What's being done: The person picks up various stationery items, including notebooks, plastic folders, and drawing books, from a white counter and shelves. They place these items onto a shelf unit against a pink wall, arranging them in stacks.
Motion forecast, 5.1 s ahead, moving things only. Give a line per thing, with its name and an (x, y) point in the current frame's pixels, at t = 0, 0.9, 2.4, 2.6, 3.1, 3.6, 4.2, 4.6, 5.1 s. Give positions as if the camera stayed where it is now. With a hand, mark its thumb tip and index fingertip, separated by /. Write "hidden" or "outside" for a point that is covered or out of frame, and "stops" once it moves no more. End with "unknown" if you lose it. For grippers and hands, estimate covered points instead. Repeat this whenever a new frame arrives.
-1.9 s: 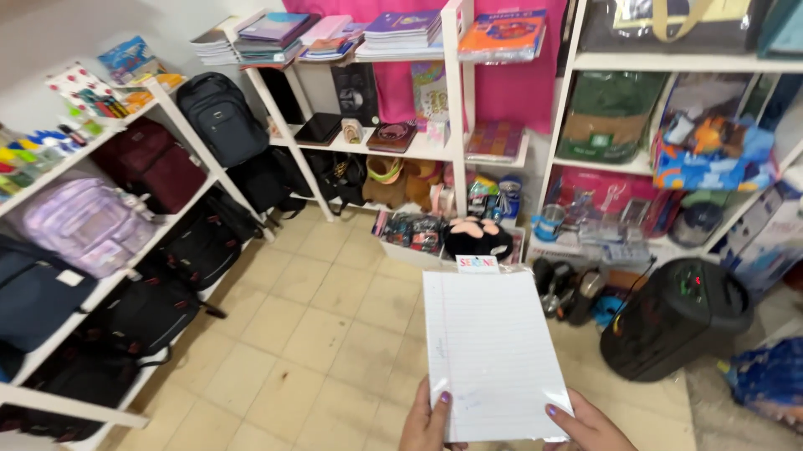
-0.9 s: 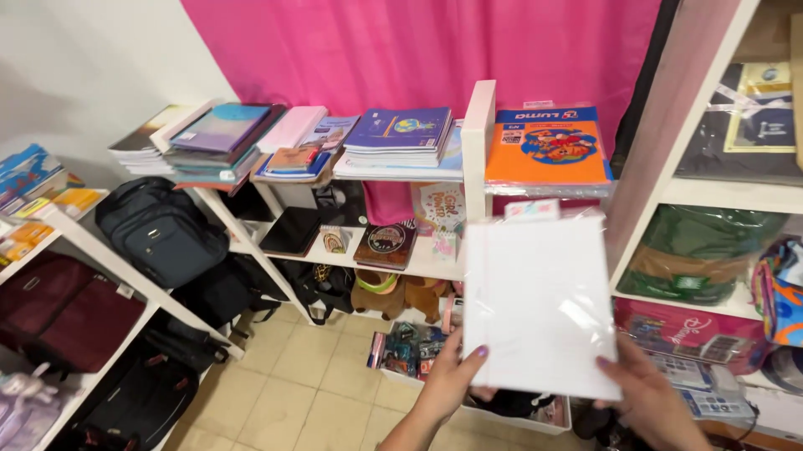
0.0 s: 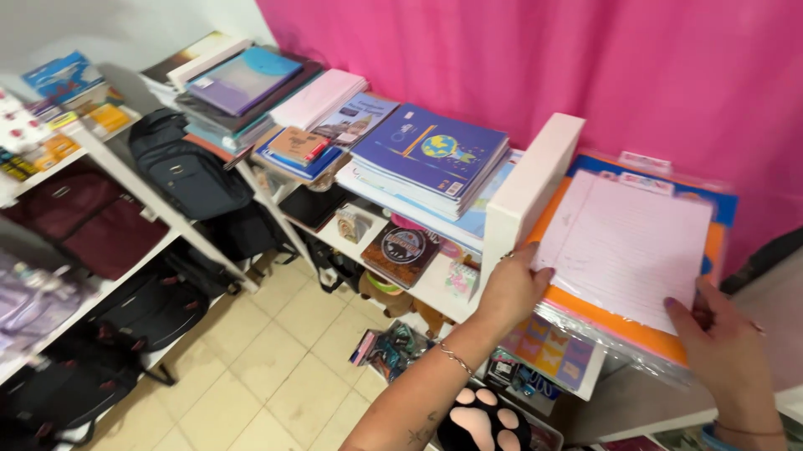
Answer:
left hand: (546, 272)/(540, 264) outside unknown
right hand: (672, 304)/(683, 304) outside unknown

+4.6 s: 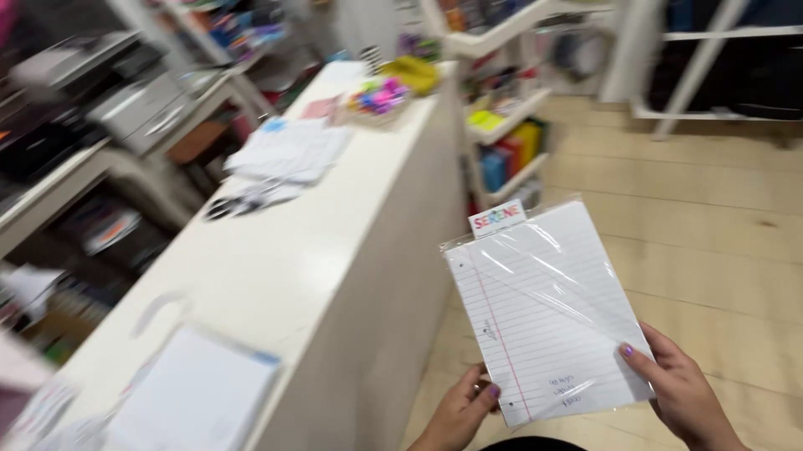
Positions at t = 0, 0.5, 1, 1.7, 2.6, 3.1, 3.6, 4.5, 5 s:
plastic-wrapped pack of lined paper: (550, 313) outside outside outside hidden hidden hidden hidden hidden
left hand: (497, 387)/(502, 368) (795, 391)/(793, 372) outside outside outside unknown
right hand: (626, 349)/(616, 320) outside outside outside unknown

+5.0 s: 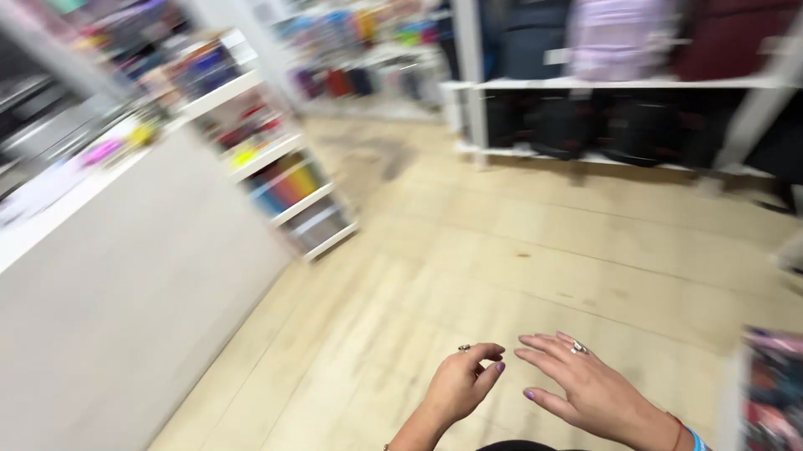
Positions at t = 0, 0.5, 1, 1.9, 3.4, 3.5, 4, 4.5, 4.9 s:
plastic-wrapped pack of lined paper: hidden outside outside outside outside outside (80, 326) (210, 338) (319, 367)
left hand: (499, 366)/(502, 351) (281, 370)/(287, 358) (130, 387)/(135, 383) outside outside outside (35, 352)/(62, 340) (181, 333)/(193, 335) (283, 322)/(296, 327)
right hand: (527, 394)/(517, 353) (310, 359)/(299, 341) (161, 327)/(154, 319) outside outside outside (83, 378)/(111, 363) (162, 405)/(192, 393) (264, 424)/(298, 433)

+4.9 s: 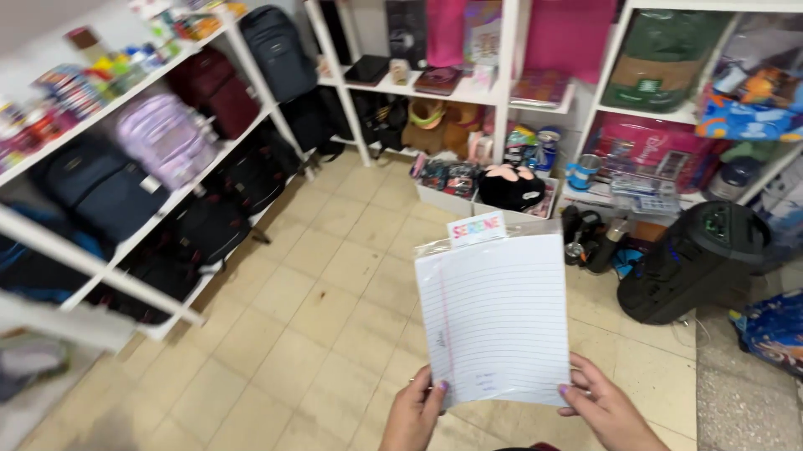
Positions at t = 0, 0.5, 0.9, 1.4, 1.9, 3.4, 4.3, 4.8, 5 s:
plastic-wrapped pack of lined paper: (496, 318) (539, 146) (503, 104) outside outside hidden hidden hidden hidden
left hand: (442, 385)/(448, 370) (494, 200)/(500, 194) (474, 162)/(474, 156) (503, 50)/(505, 46) outside (529, 250)/(516, 250) outside outside unknown
right hand: (562, 390)/(558, 352) (584, 212)/(584, 195) (545, 147)/(544, 141) (572, 47)/(579, 37) outside (485, 159)/(480, 167) outside outside outside

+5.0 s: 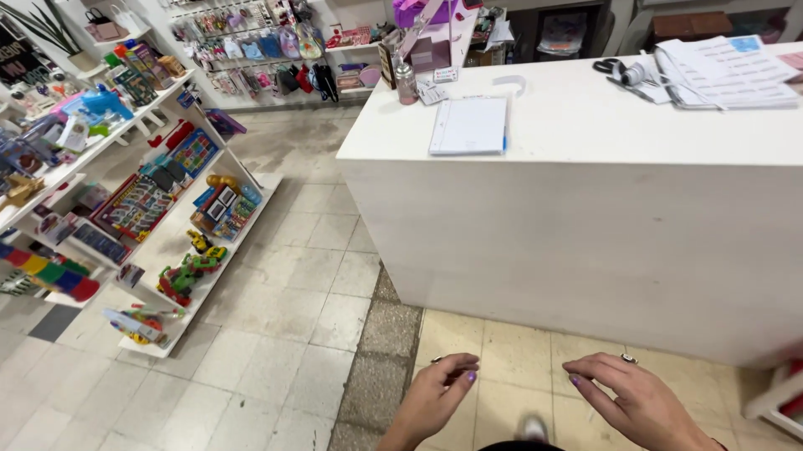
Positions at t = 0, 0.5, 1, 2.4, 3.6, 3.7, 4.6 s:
plastic-wrapped pack of lined paper: (469, 125) (469, 125) (474, 128) outside hidden hidden hidden
left hand: (472, 375)/(479, 361) (455, 214)/(457, 208) (445, 152)/(445, 143) outside unknown
right hand: (579, 382)/(567, 370) (524, 195)/(519, 194) (497, 146)/(506, 139) outside unknown

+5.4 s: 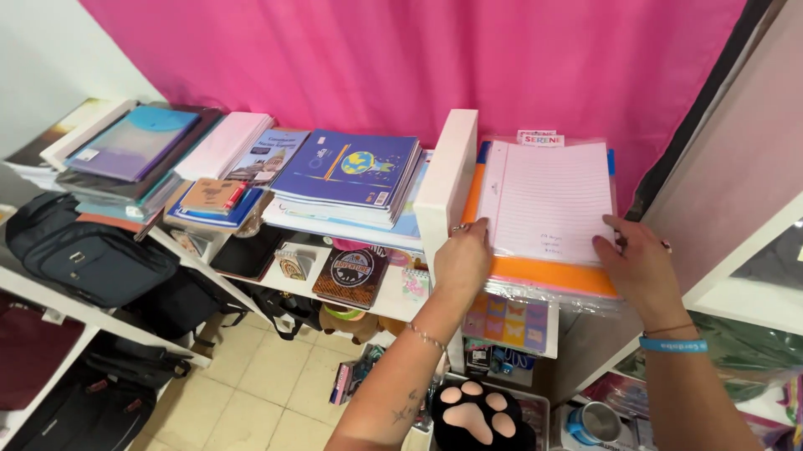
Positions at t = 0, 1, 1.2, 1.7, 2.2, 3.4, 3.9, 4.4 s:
plastic-wrapped pack of lined paper: (547, 202) (540, 201) (541, 199) (518, 204) (523, 206) hidden hidden hidden
left hand: (475, 245)/(484, 224) (480, 227)/(484, 235) (513, 226)/(511, 237) (479, 239)/(487, 248) (478, 264)/(477, 258) outside outside unknown
right hand: (601, 241)/(607, 219) (600, 234)/(607, 219) (595, 234)/(608, 222) (570, 237)/(583, 219) (572, 239)/(584, 226) outside outside unknown

